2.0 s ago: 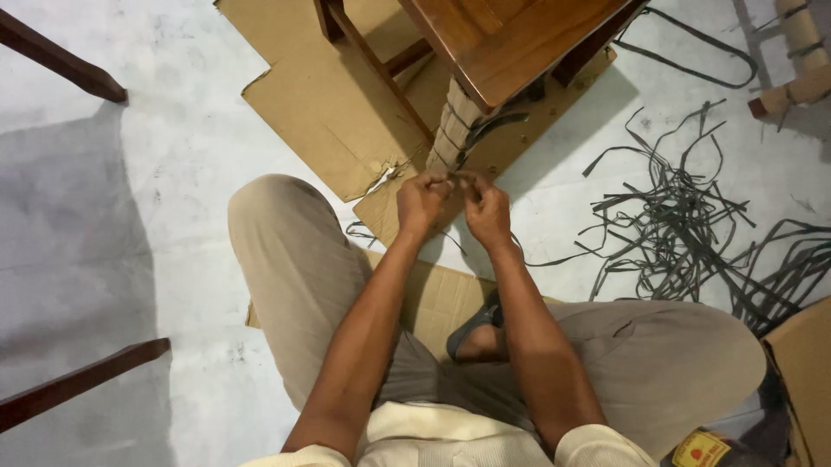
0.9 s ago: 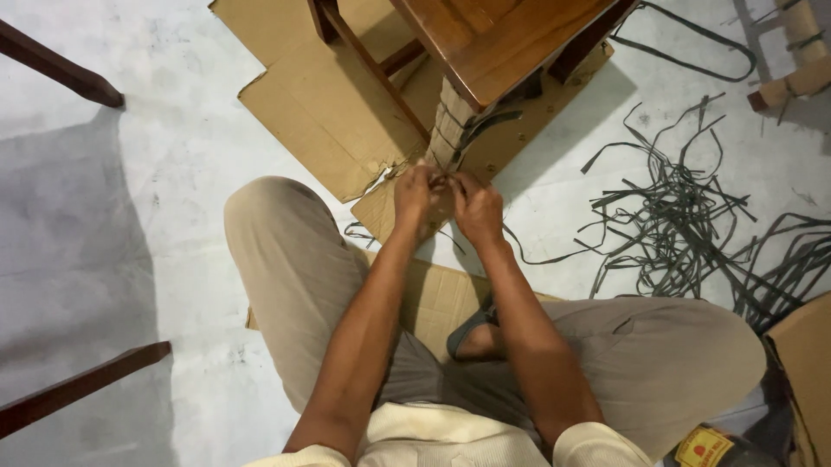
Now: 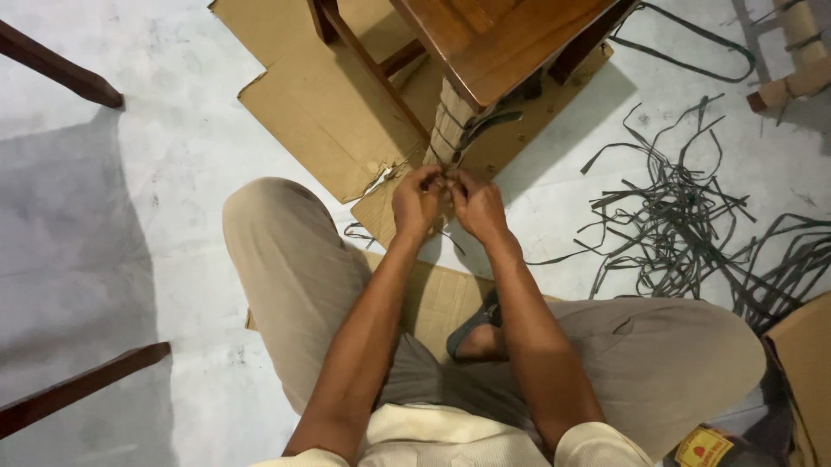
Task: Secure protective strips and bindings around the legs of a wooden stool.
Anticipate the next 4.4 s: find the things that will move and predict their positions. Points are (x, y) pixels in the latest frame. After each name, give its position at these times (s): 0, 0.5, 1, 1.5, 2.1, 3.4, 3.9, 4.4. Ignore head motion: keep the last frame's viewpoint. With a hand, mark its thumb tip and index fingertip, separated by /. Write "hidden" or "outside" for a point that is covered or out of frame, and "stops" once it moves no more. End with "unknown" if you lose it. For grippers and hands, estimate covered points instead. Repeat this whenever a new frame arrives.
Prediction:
left hand: (439, 180)/(437, 169) (439, 184)/(432, 182) (431, 174)/(425, 171) (435, 184)/(439, 171) (436, 177)/(445, 178) (457, 185)/(452, 177) (447, 169)/(442, 165) (442, 172)/(440, 170)
right hand: (452, 181)/(451, 171) (458, 180)/(460, 174) (476, 168)/(478, 163) (473, 179)/(467, 161) (474, 177)/(466, 172) (461, 184)/(460, 168) (459, 184)/(457, 168) (453, 179)/(453, 179)

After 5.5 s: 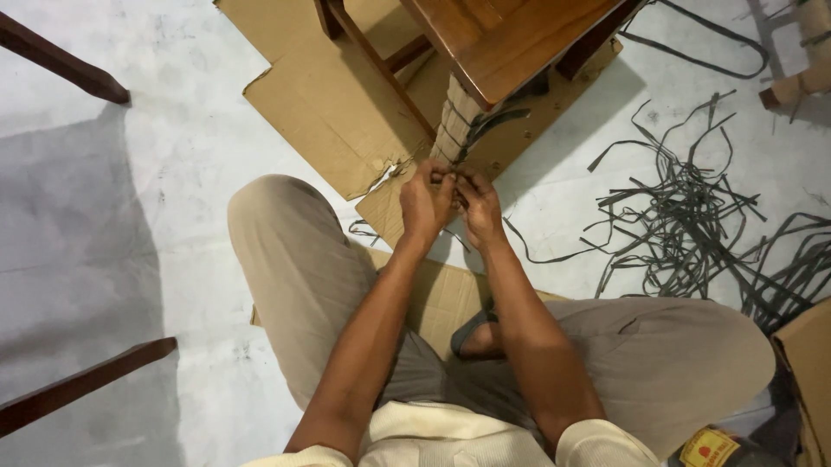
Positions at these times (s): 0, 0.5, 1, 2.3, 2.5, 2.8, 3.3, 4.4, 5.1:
short black binding strip: (454, 171) (455, 169) (452, 165) (417, 116) stops
long black strap: (548, 259) (548, 259) (548, 259) (548, 259) (548, 259) (548, 259) (548, 259) (548, 259) (532, 201)
left hand: (451, 174)/(446, 168) (450, 170)/(445, 167) (442, 157)/(437, 159) (444, 180)/(444, 188) (446, 191)/(446, 193) (452, 202)/(448, 200) (458, 230)/(454, 212) (458, 245)/(453, 224) (449, 204)/(449, 195)
right hand: (460, 179)/(454, 171) (459, 179)/(455, 172) (461, 178)/(459, 172) (451, 200)/(452, 196) (454, 209)/(452, 202) (454, 217)/(458, 206) (471, 203)/(471, 202) (568, 196)/(584, 185) (458, 199)/(455, 213)

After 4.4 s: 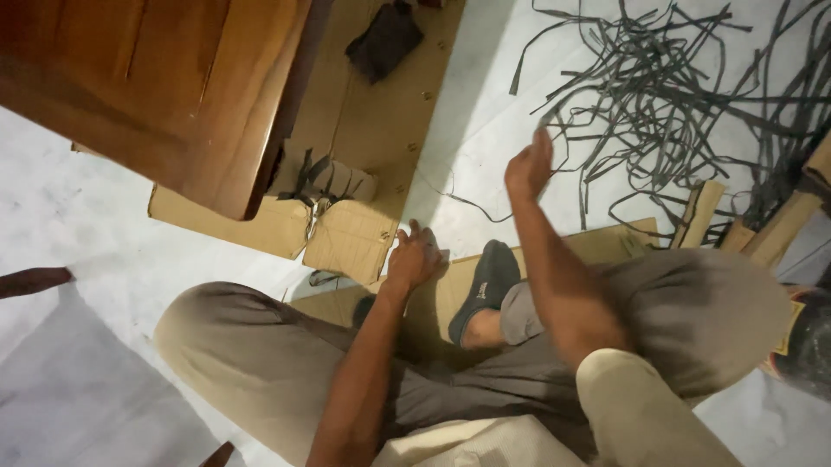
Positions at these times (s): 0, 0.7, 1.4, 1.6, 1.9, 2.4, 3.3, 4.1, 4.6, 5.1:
thin black binding strip: hidden (514, 143) (518, 128) (506, 132) (418, 183) (377, 216) (355, 139) (373, 154) (362, 165) (364, 169)
long black strap: (496, 219) (479, 204) (478, 198) (477, 196) (454, 213) (465, 206) (459, 191) hidden hidden hidden
left hand: (441, 255)/(428, 234) (410, 228)/(407, 215) (432, 243)/(432, 234) (431, 240)/(431, 231) (422, 218)/(415, 204) (381, 199)/(396, 206) (333, 178)/(315, 160) (333, 172)/(315, 155) (332, 172)/(317, 150) (331, 178)/(328, 160)
right hand: (528, 147)/(540, 127) (415, 220)/(422, 230) (521, 148)/(525, 138) (512, 150)/(512, 139) (437, 174)/(425, 177) (392, 202)/(388, 208) (405, 133)/(399, 127) (397, 146)/(383, 130) (379, 155)/(362, 136) (375, 147)/(356, 131)

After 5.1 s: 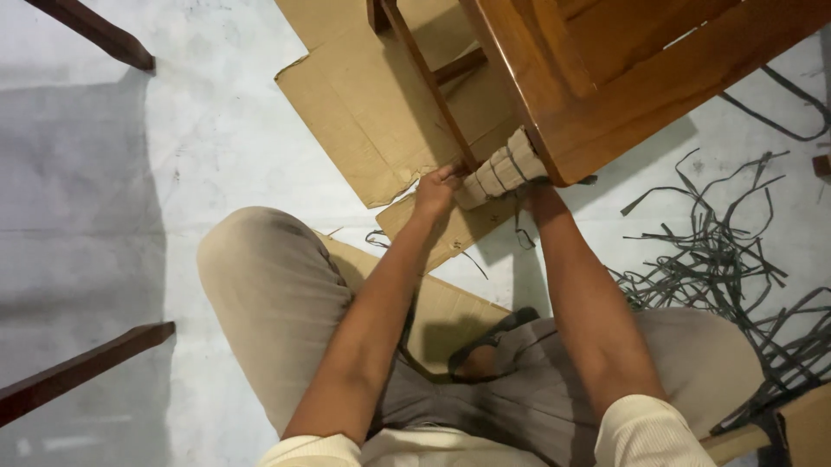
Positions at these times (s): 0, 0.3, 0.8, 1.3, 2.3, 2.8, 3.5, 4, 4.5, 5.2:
thin black binding strip: (506, 196) (503, 192) (492, 174) (485, 169) (482, 192) (492, 191) (485, 180) (482, 181) stops
long black strap: hidden hidden (577, 249) (571, 232) stops
left hand: (460, 180)/(465, 164) (460, 177)/(457, 169) (458, 172)/(454, 174) (465, 172)/(461, 178) (482, 178)/(482, 181) (484, 185)/(481, 189) (487, 194)/(485, 190) (477, 190)/(475, 186) (475, 178)/(469, 179) (470, 181)/(472, 182)
right hand: (503, 182)/(499, 159) (505, 180)/(501, 159) (510, 159)/(509, 162) (507, 175)/(506, 171) (484, 192)/(479, 195) (497, 193)/(495, 189) (488, 178)/(490, 170) (487, 182)/(486, 176) stops

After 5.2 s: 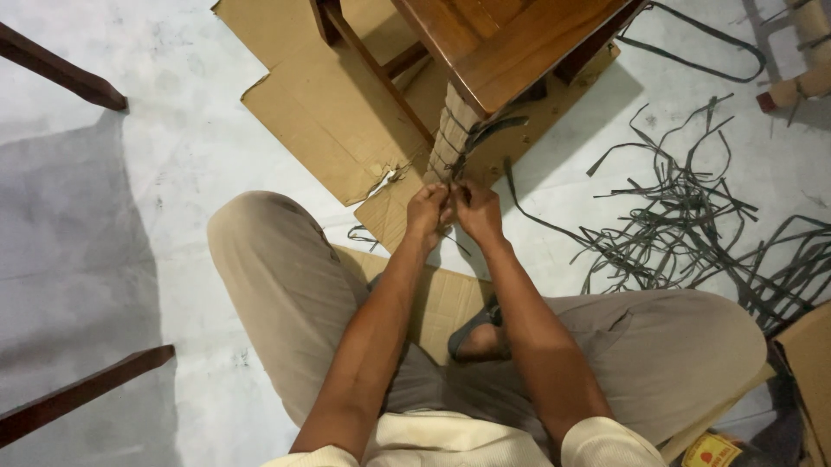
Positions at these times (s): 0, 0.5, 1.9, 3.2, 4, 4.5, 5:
left hand: (443, 187)/(445, 188) (444, 189)/(444, 189) (443, 192)/(440, 190) (429, 181)/(428, 181) (439, 189)/(443, 190) (433, 189)/(437, 192) (433, 194)/(440, 196)

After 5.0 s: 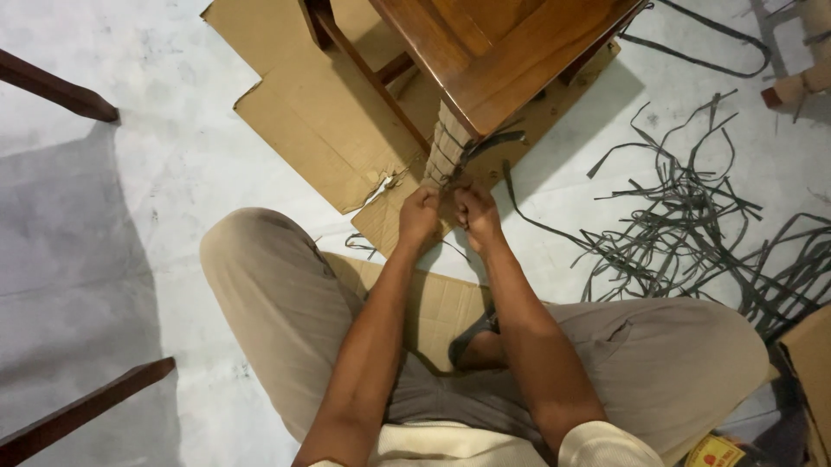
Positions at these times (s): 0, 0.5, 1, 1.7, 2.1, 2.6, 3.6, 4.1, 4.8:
left hand: (435, 195)/(443, 197) (443, 199)/(441, 198) (445, 194)/(440, 190) (438, 186)/(435, 187) (438, 187)/(436, 187) (439, 186)/(436, 186) (438, 186)/(432, 179) (436, 186)/(436, 187) (426, 177)/(428, 180)
right hand: (459, 192)/(463, 196) (451, 195)/(445, 186) (452, 196)/(453, 184) (448, 194)/(450, 194) (446, 198)/(447, 193) (451, 187)/(453, 187) (447, 191)/(443, 184) (443, 195)/(441, 188) (455, 200)/(460, 195)

